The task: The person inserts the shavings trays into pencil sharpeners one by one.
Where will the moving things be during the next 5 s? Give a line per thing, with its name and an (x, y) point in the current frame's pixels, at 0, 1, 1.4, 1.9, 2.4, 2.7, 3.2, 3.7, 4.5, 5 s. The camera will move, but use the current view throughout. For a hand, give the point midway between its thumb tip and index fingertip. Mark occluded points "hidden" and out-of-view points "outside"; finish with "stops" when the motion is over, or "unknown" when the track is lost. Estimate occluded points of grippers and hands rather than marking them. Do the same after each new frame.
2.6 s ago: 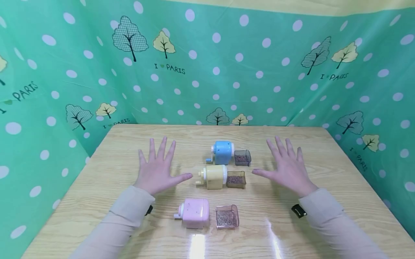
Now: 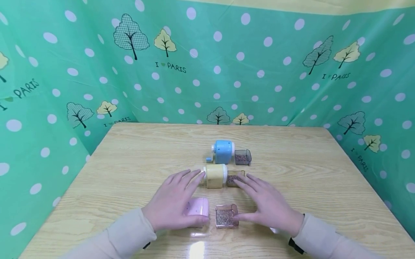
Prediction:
pink transparent shavings tray: (226, 216) (226, 216) (226, 216) (227, 216) (226, 216) (224, 215) (221, 215) (219, 216) (216, 216) (215, 216)
left hand: (203, 196) (206, 205) (206, 207) (206, 209) (206, 211) (205, 215) (202, 217) stops
right hand: (233, 199) (228, 216) (229, 217) (230, 218) (230, 218) (228, 217) (225, 218) (222, 219) (218, 219) (216, 218)

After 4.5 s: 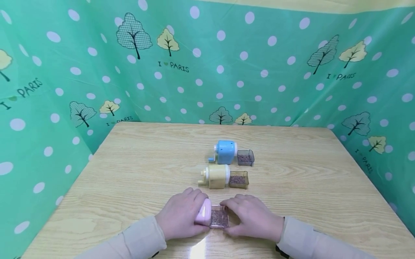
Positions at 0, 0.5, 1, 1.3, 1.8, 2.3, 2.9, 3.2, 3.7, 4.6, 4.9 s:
right hand: (220, 220) (218, 219) (217, 219) (216, 219) (215, 219) (213, 219) (212, 218) (212, 218) (213, 219) (210, 219) (208, 218)

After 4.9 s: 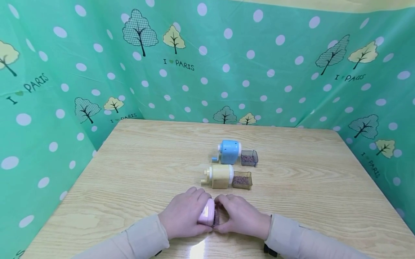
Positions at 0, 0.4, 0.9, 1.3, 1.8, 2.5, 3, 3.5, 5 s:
left hand: (208, 218) (208, 218) (208, 218) (209, 219) (209, 219) (214, 209) (217, 191) (219, 181) (223, 174)
right hand: (211, 219) (208, 218) (207, 219) (207, 218) (206, 219) (215, 207) (225, 195) (236, 182) (244, 182)

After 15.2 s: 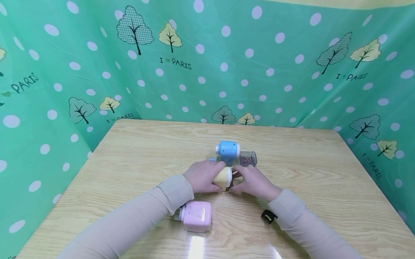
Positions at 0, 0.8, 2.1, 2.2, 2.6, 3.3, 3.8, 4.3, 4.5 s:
left hand: (221, 183) (221, 183) (222, 183) (222, 183) (221, 183) (220, 183) (222, 181) (222, 169) (223, 164)
right hand: (227, 184) (226, 183) (224, 183) (224, 183) (224, 183) (223, 184) (225, 181) (231, 172) (235, 166)

